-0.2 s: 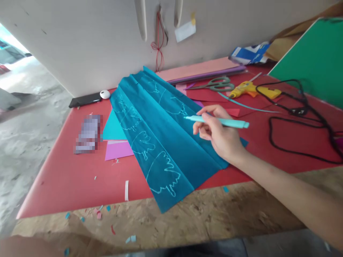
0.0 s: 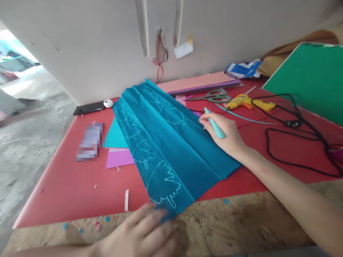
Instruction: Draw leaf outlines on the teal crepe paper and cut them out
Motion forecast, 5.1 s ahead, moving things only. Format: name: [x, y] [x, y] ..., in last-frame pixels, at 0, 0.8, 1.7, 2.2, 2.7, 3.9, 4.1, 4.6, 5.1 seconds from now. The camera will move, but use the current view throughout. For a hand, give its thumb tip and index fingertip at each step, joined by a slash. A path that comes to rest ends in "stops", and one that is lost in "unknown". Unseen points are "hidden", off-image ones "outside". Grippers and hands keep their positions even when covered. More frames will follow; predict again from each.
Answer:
teal crepe paper sheet: [167, 143] [169, 144] [169, 143] [170, 144] [168, 144] [182, 140] stops
mint green marker pen: [214, 124] [209, 126] [212, 125] [212, 125] [210, 126] [225, 114] [231, 110] [244, 111] [240, 166]
left hand: [160, 248]/[167, 228] [135, 152]/[128, 133] [135, 154]/[128, 133] [135, 161]/[127, 133] [134, 151]/[127, 133] [157, 165]/[167, 165] [162, 161]/[171, 162] [186, 129]/[191, 122] [181, 121]/[185, 114]
right hand: [200, 122]/[201, 123] [191, 127]/[202, 123] [197, 128]/[206, 123] [196, 129]/[205, 124] [197, 129]/[204, 124] [208, 123]/[217, 113] [210, 118]/[223, 108] [222, 120]/[236, 112] [233, 156]/[227, 162]

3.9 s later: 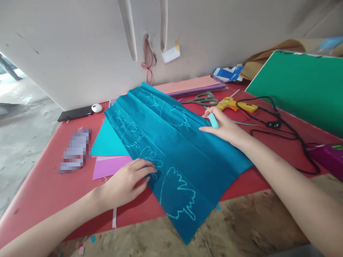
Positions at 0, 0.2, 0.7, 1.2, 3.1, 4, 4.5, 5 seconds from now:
teal crepe paper sheet: [173, 146] [174, 147] [175, 146] [172, 145] [170, 161] [178, 152] [186, 147] [194, 149]
mint green marker pen: [213, 119] [218, 115] [230, 117] [230, 173] hidden [239, 113] [256, 101] [258, 101]
left hand: [147, 175]/[158, 174] [152, 171]/[162, 171] [177, 134]/[181, 128] [172, 127]/[175, 120] [114, 148]/[137, 143] [104, 152]/[125, 152] [117, 139]/[138, 137] [126, 149]/[146, 144]
right hand: [197, 129]/[205, 118] [199, 123]/[211, 113] [210, 126]/[223, 118] [222, 163]/[217, 169] unknown

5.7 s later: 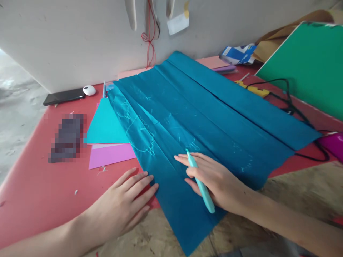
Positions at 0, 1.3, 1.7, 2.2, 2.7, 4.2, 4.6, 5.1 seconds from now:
teal crepe paper sheet: [204, 132] [201, 132] [203, 131] [199, 134] [199, 132] stops
mint green marker pen: [200, 182] [157, 115] [154, 119] [177, 154] [183, 168] [180, 186] [181, 180] [186, 175]
left hand: [150, 205]/[158, 188] [148, 144]/[135, 122] [152, 166]/[150, 144] [158, 215]/[158, 176] [153, 215]/[153, 176] [150, 220]/[160, 185] [152, 218]/[161, 186] [153, 217]/[160, 186]
right hand: [187, 175]/[188, 183] [156, 120]/[152, 114] [153, 116]/[148, 120] [157, 140]/[155, 151] [165, 159]/[161, 160] [165, 182]/[172, 190] [168, 173]/[173, 181] [173, 167]/[177, 176]

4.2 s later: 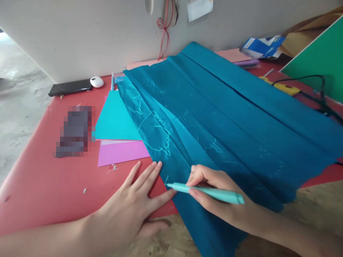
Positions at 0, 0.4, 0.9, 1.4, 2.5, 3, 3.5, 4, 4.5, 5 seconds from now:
teal crepe paper sheet: [222, 130] [223, 130] [224, 129] [224, 130] [223, 130] [222, 130] [222, 130] [230, 129] [226, 127] [225, 126]
mint green marker pen: [206, 192] [208, 184] [214, 179] [214, 177] [224, 181] [227, 183] [226, 177] [232, 153] [222, 147] [242, 152]
left hand: [166, 225]/[177, 187] [170, 224]/[178, 188] [171, 224]/[176, 189] [170, 223]/[178, 188] [170, 223]/[177, 188] [170, 223]/[178, 188] [169, 222]/[178, 188] [189, 186]/[185, 156] [191, 179]/[190, 143] [190, 180]/[190, 143]
right hand: [187, 186]/[195, 195] [191, 175]/[197, 184] [197, 169]/[201, 179] [196, 167]/[201, 177] [205, 168]/[210, 178] [209, 169]/[213, 181] [208, 165]/[213, 176] [212, 150]/[209, 148] [208, 147]/[208, 142] [218, 146]/[213, 148]

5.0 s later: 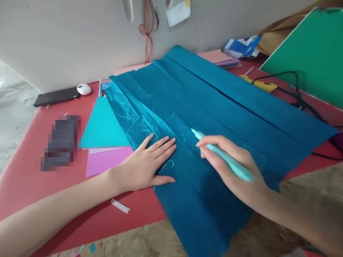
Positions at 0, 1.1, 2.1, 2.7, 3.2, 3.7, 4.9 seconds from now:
mint green marker pen: [221, 154] [210, 187] [216, 193] [215, 196] [222, 196] [223, 198] [229, 204]
right hand: [200, 149]/[196, 152] [193, 178]/[195, 184] [196, 181]/[200, 189] [194, 184]/[199, 193] [202, 181]/[203, 190] [202, 181]/[205, 194] [206, 186]/[210, 199]

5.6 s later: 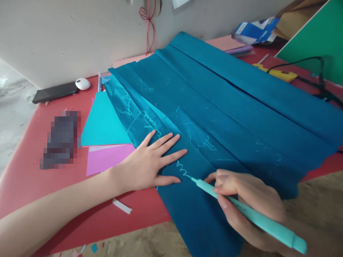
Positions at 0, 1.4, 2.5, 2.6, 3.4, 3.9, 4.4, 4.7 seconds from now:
mint green marker pen: [247, 211] [240, 220] [235, 220] [235, 221] [256, 221] [260, 215] [249, 214] [235, 213]
right hand: [216, 188]/[221, 203] [211, 197]/[213, 210] [209, 200]/[211, 211] [210, 199]/[213, 211] [226, 196]/[227, 209] [228, 191]/[233, 205] [216, 194]/[223, 207] [208, 195]/[214, 206]

